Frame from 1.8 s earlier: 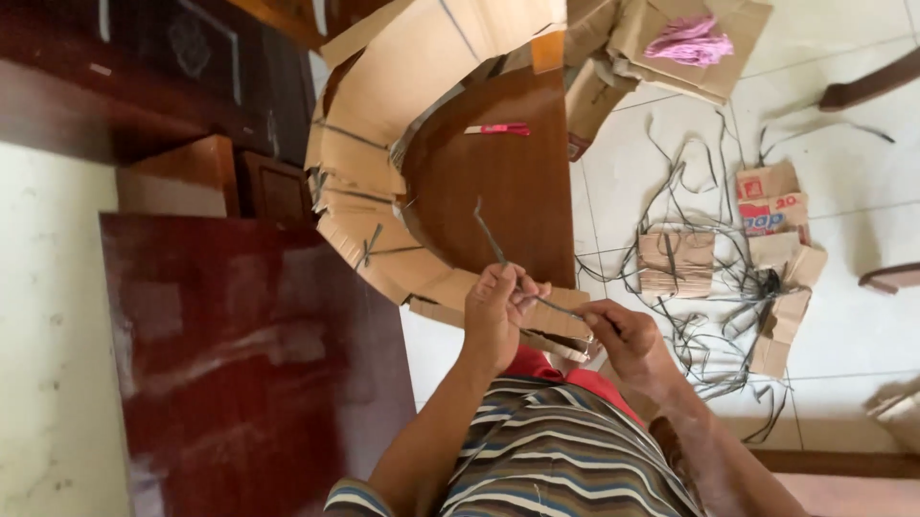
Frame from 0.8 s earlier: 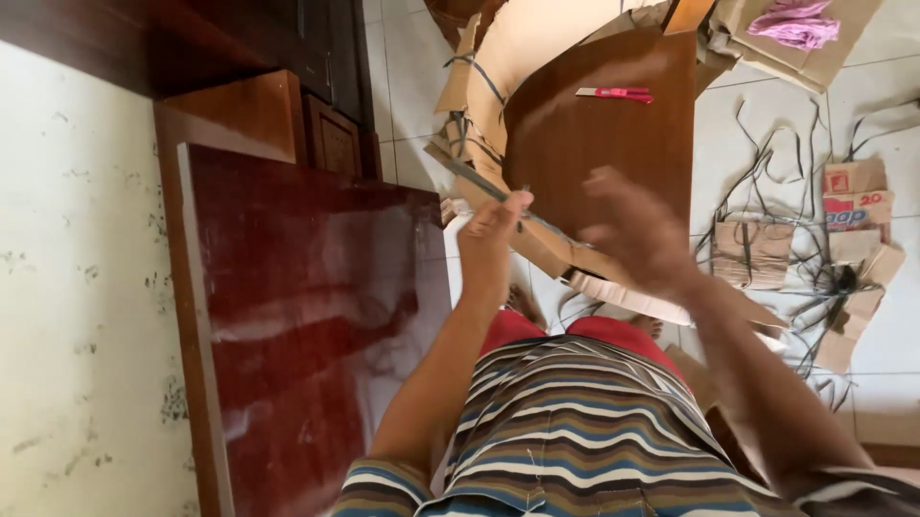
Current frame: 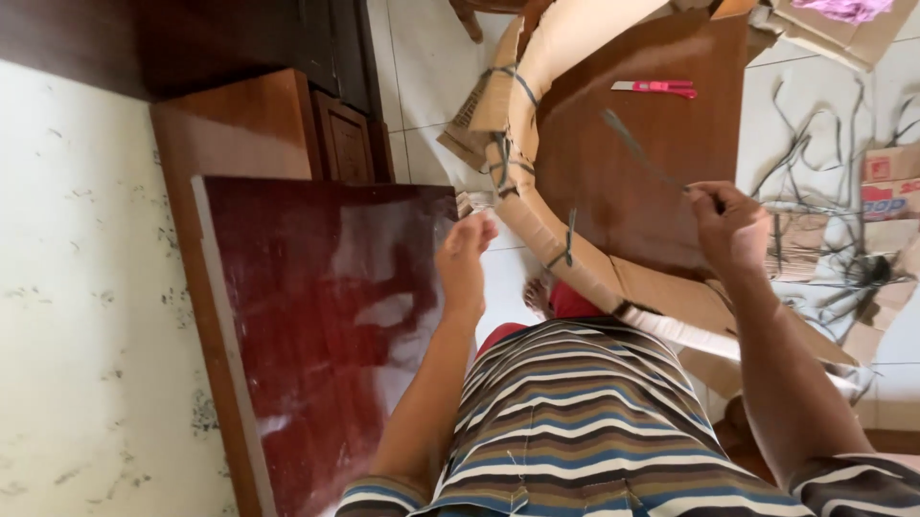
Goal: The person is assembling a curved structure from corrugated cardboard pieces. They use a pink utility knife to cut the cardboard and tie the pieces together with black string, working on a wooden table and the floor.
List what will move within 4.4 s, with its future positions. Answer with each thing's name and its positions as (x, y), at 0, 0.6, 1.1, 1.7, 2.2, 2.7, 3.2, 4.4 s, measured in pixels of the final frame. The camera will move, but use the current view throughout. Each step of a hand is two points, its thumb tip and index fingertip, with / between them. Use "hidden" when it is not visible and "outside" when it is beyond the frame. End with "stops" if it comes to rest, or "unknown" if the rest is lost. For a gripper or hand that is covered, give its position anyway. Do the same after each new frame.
black plastic string: (664, 172) (625, 150) (591, 135) (559, 121) (534, 127) (486, 95) (521, 80) (604, 11)
left hand: (476, 218)/(487, 217) (452, 285)/(458, 291) (427, 269)/(434, 278) (455, 158)/(463, 166) (503, 81)/(513, 88) (428, 54)/(445, 57) (452, 30)/(466, 53) (532, 49)/(502, 68)
right hand: (698, 195)/(694, 192) (639, 154)/(635, 151) (584, 128)/(583, 129) (565, 119)/(563, 117) (570, 152)/(566, 152) (590, 146)/(593, 153) (583, 113)/(578, 119) outside/(518, 12)

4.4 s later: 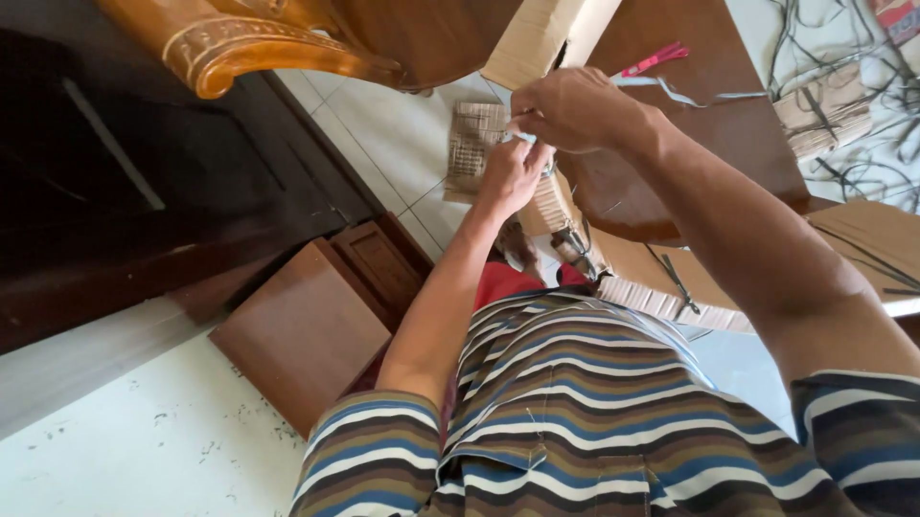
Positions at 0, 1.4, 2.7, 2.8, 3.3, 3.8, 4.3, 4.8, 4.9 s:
black plastic string: (611, 83) (568, 160) (546, 156) (541, 156) (539, 166) (533, 161) (535, 150) stops
left hand: (549, 142)/(525, 170) (529, 153)/(534, 151) (538, 157)/(531, 164) (537, 157)/(531, 166) (521, 164)/(514, 178) (515, 155)/(499, 141) (473, 108)/(493, 139) (508, 137)/(504, 138) (505, 135)/(506, 124)
right hand: (520, 118)/(526, 127) (580, 133)/(582, 151) (543, 138)/(545, 162) (534, 143)/(535, 160) (559, 131)/(559, 145) (568, 113)/(577, 131) (574, 115)/(568, 126) (580, 113)/(571, 129) (582, 112)/(571, 126)

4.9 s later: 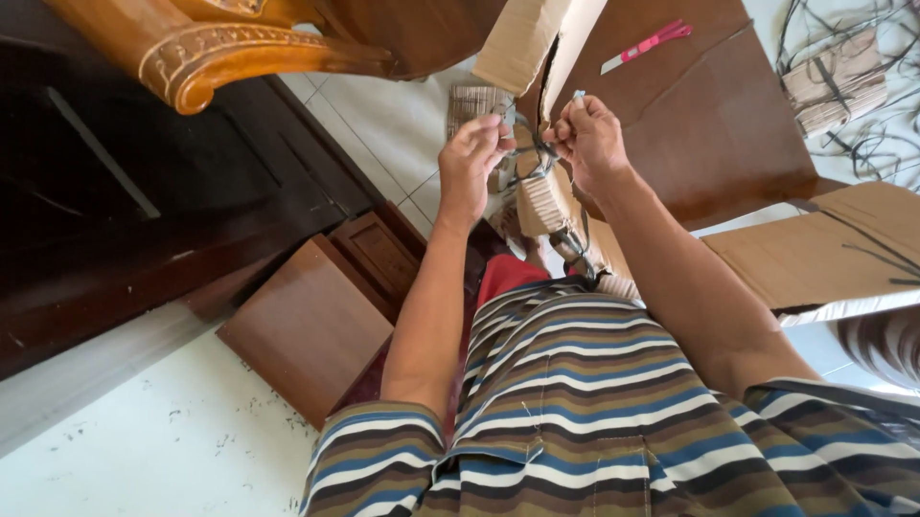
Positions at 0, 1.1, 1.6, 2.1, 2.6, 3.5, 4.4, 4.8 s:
black plastic string: (533, 144) (545, 130) (544, 135) (550, 136) (577, 117) (583, 109) stops
pink utility knife: (645, 46) (645, 46) (645, 46) (645, 46) (645, 46) (645, 46) (641, 58) (662, 98)
left hand: (496, 130)/(497, 117) (521, 122)/(521, 116) (527, 129)/(524, 111) (542, 124)/(539, 105) (534, 135)/(544, 128) (579, 115)/(574, 135) (565, 119)/(569, 142) (574, 116)/(571, 129)
right hand: (577, 99)/(566, 114) (576, 101)/(568, 120) (575, 98)/(566, 107) (564, 142)/(559, 143) (632, 103)/(610, 97) (603, 57)/(588, 82) (649, 77)/(658, 62) (665, 121)/(660, 130)

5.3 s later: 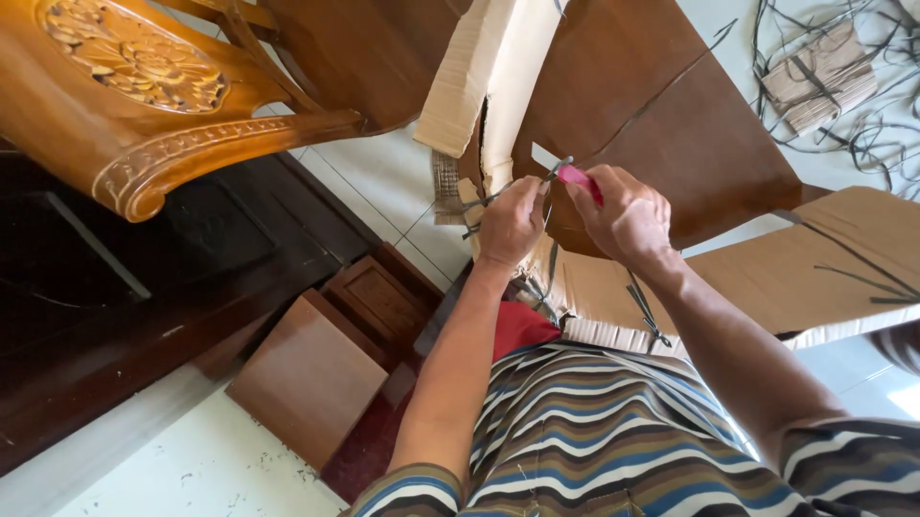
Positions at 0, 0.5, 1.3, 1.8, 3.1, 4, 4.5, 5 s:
black plastic string: (553, 175) (555, 180) (530, 176) (525, 169) (497, 196) (487, 197) (475, 203) (483, 201)
pink utility knife: (572, 175) (594, 177) (638, 178) (634, 166) (621, 189) stops
left hand: (546, 187)/(544, 193) (545, 191)/(542, 198) (520, 198)/(522, 203) (521, 187)/(524, 197) (435, 154)/(459, 149) (433, 199)/(459, 194) (409, 195)/(437, 219) (423, 181)/(448, 205)
right hand: (571, 190)/(588, 184) (598, 190)/(613, 184) (630, 181)/(638, 184) (632, 154)/(631, 146) (533, 172)/(535, 165) (517, 188)/(516, 198) (489, 165)/(488, 190) (524, 141)/(523, 162)

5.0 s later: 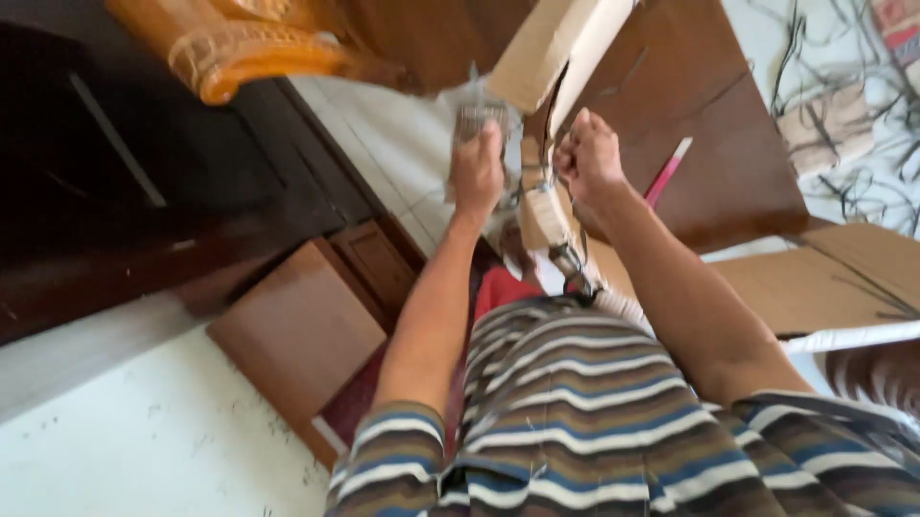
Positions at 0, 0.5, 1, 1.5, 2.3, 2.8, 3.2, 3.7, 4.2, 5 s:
black plastic string: (533, 164) (553, 138) (539, 151) (547, 157) (535, 170) (527, 168) (526, 169) (528, 170) (536, 165) (540, 163)
left hand: (485, 129)/(500, 161) (559, 166)/(540, 168) (537, 161)/(530, 173) (528, 151)/(534, 157) (521, 160)/(528, 163) (520, 156)/(529, 158) (517, 159)/(525, 154) (527, 168)/(513, 149) stops
right hand: (584, 113)/(578, 133) (558, 125)/(556, 153) (553, 144)/(552, 146) (578, 148)/(576, 152) (548, 219)/(539, 199) (535, 190)/(541, 163) (543, 184)/(538, 177) (549, 182)/(535, 173) (530, 173)/(536, 171) (556, 146)/(543, 168)

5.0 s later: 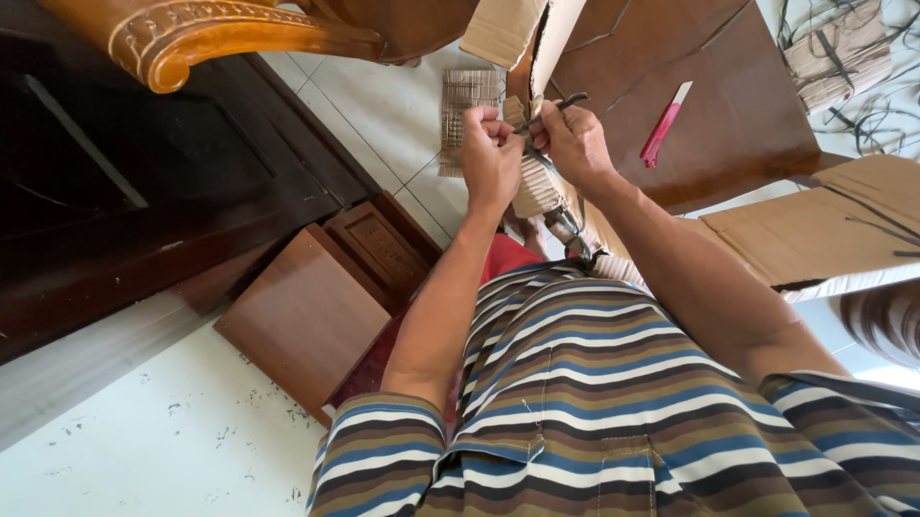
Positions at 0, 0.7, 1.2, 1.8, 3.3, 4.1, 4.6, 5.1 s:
left hand: (513, 139)/(496, 115) (502, 138)/(489, 110) (509, 141)/(496, 114) (508, 139)/(498, 115) (517, 132)/(492, 111) (499, 135)/(477, 117) (494, 137)/(497, 147) (479, 113)/(490, 117)
right hand: (542, 106)/(531, 131) (524, 143)/(518, 131) (527, 145)/(521, 132) (522, 144)/(522, 137) (517, 120)/(522, 133) (557, 86)/(546, 113) (578, 79)/(554, 98) (565, 81)/(584, 100)

